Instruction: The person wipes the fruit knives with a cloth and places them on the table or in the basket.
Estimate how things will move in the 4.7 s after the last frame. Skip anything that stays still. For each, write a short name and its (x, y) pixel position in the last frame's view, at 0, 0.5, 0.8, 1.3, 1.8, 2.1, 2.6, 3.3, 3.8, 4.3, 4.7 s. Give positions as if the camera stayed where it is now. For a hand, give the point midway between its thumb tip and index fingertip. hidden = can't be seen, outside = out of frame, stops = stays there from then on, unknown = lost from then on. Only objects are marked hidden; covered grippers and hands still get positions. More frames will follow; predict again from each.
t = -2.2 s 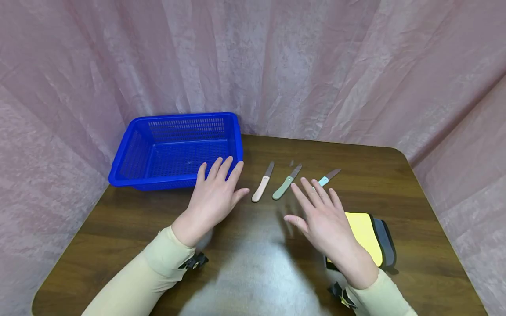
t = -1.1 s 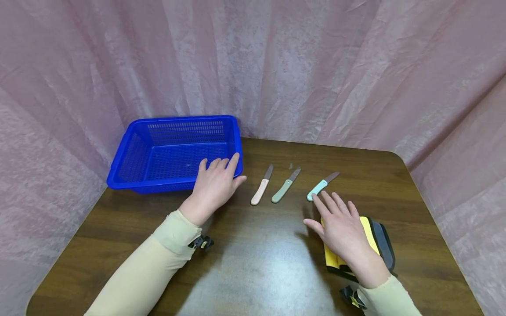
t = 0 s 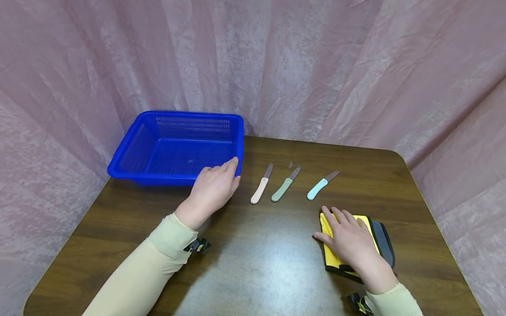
cream-handled fruit knife: (263, 183) (263, 183) (263, 183) (263, 183) (263, 183) (263, 183) (263, 183) (263, 183) (269, 174) stops
left hand: (236, 168) (233, 172) (232, 174) (254, 179) (269, 191) (268, 188) (267, 184) (266, 183) stops

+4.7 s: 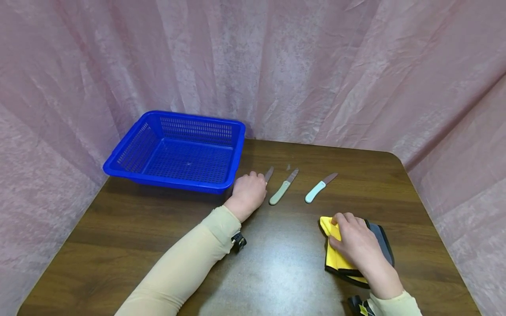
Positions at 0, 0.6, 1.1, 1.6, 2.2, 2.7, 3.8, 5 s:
cream-handled fruit knife: (266, 180) (266, 184) (271, 184) (256, 182) (237, 182) (232, 182) (237, 181) (240, 183)
yellow and gray cloth: (355, 250) (355, 250) (342, 246) (328, 227) (313, 215) (302, 208) (285, 204) (292, 205)
left hand: (260, 185) (261, 185) (264, 186) (254, 186) (241, 187) stops
right hand: (329, 232) (330, 229) (324, 220) (315, 202) (302, 190) (289, 183) (264, 182) (268, 182)

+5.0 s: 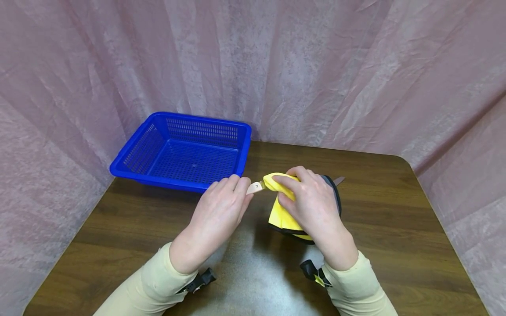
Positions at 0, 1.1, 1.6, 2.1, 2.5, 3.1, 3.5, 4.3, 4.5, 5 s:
cream-handled fruit knife: (255, 187) (256, 187) (255, 186) (253, 185) (251, 183) (249, 180) (248, 179) (249, 186) stops
yellow and gray cloth: (300, 209) (308, 207) (313, 206) (318, 205) (317, 205) (315, 207) (310, 209) (306, 211) (304, 211) (296, 212)
left hand: (247, 190) (246, 190) (246, 189) (244, 187) (242, 185) (238, 182) (236, 183) (242, 187) stops
right hand: (275, 185) (287, 181) (292, 180) (298, 178) (298, 178) (294, 180) (289, 182) (285, 184) (283, 185) (272, 187)

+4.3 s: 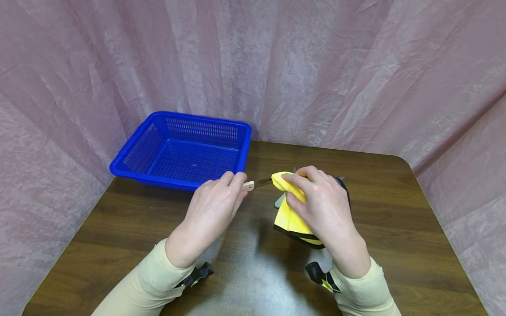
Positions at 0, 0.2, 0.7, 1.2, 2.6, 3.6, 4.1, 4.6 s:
yellow and gray cloth: (306, 211) (304, 211) (296, 211) (296, 212) (302, 212) (308, 210) (311, 209) (314, 209)
right hand: (285, 184) (283, 184) (272, 186) (270, 187) (275, 187) (284, 181) (288, 180) (291, 179)

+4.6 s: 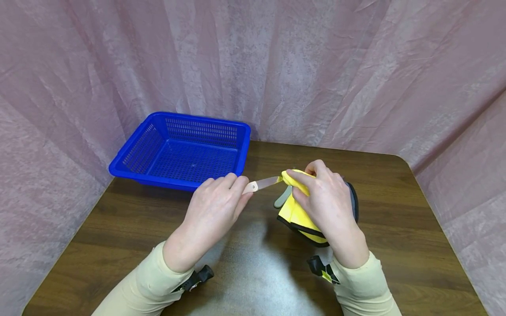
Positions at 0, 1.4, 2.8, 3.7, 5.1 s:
yellow and gray cloth: (313, 208) (299, 210) (299, 211) (307, 209) (314, 207)
right hand: (291, 179) (275, 185) (274, 187) (284, 181) (292, 178)

